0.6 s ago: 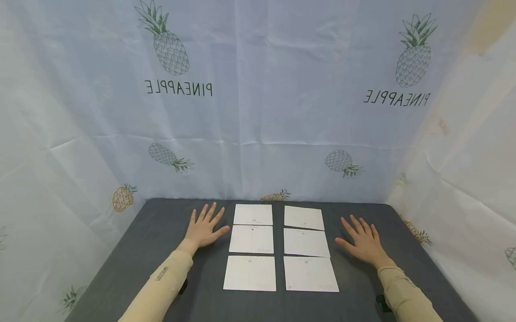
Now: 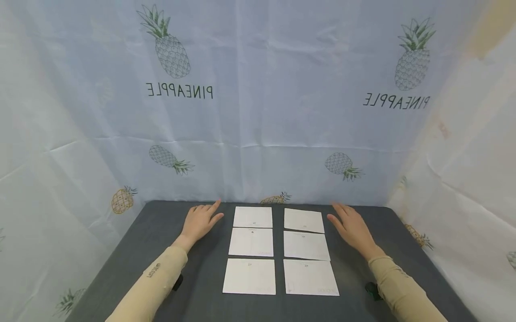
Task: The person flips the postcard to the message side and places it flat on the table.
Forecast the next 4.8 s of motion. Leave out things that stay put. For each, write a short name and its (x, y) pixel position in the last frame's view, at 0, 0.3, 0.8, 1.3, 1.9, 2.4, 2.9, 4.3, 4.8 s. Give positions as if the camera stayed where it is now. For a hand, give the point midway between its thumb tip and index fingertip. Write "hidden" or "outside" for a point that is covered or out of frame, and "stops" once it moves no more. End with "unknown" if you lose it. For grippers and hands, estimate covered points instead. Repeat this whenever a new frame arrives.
pink postcard with red text: (253, 217) (253, 217) (253, 217) (254, 217) (253, 215) (255, 205) (256, 210) (255, 215) (255, 215)
left hand: (220, 209) (223, 201) (233, 208) (232, 212) (232, 210) (232, 200) (235, 210) (258, 208) (280, 212)
right hand: (332, 212) (309, 194) (284, 204) (274, 217) (272, 219) (275, 203) (273, 215) (298, 211) (329, 219)

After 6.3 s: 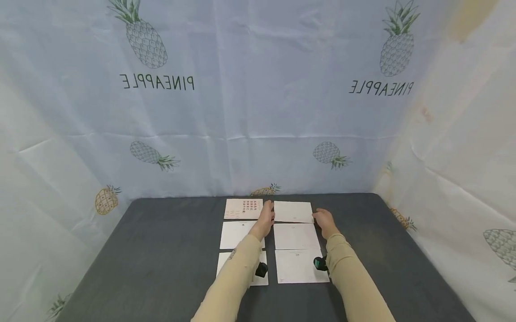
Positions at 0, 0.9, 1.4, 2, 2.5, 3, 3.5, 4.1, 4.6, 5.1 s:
left hand: (271, 204) (274, 201) (274, 212) (275, 216) (275, 216) (272, 211) (258, 210) (239, 227) (228, 235) (224, 230)
right hand: (317, 214) (311, 203) (310, 212) (310, 215) (310, 214) (306, 207) (282, 207) (262, 226) (259, 234) (263, 232)

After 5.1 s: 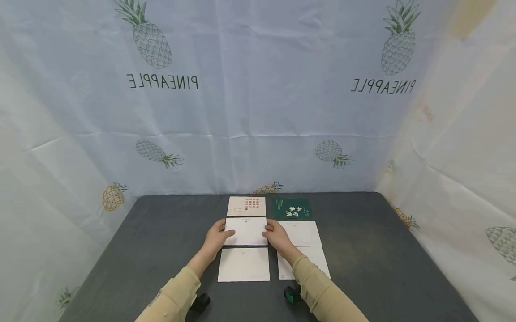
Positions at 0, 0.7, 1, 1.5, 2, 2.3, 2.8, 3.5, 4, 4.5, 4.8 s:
white postcard with one calligraphy line: (246, 232) (245, 215) (244, 218) (244, 227) stops
left hand: (227, 227) (220, 213) (219, 219) (222, 231) (224, 236) (226, 238) (228, 229) (270, 225) (280, 238) (282, 238) (280, 232)
right hand: (265, 229) (266, 213) (265, 219) (263, 231) (262, 237) (261, 237) (263, 229) (302, 221) (317, 232) (321, 231) (321, 230)

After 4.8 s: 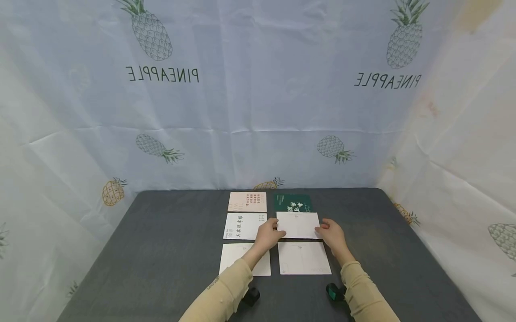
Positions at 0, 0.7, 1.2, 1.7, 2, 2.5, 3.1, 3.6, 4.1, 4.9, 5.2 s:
white postcard with two text lines: (298, 225) (301, 212) (300, 214) (296, 223) (295, 225) stops
left hand: (282, 229) (282, 214) (280, 211) (281, 224) (281, 233) (280, 239) (280, 239) (276, 225) (254, 230) (224, 261) (221, 258)
right hand: (322, 226) (326, 213) (323, 214) (316, 226) (314, 228) (313, 232) (313, 232) (306, 222) (281, 234) (263, 259) (267, 255)

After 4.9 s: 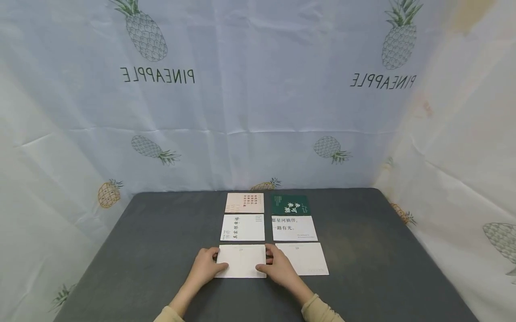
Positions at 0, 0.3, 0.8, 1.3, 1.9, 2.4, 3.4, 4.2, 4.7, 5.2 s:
blue postcard with white text: (241, 261) (241, 258) (242, 242) (240, 241) (240, 259) stops
green postcard with three text lines: (302, 259) (302, 259) (302, 259) (302, 259) (302, 259) (302, 259) (302, 259) (300, 261) (301, 258) (300, 244)
left hand: (221, 262) (217, 260) (216, 242) (211, 243) (217, 262) (218, 260) (249, 242) (279, 258) (277, 255) (275, 241)
right hand: (260, 260) (263, 256) (267, 238) (266, 243) (260, 260) (259, 260) (280, 239) (318, 256) (325, 256) (326, 244)

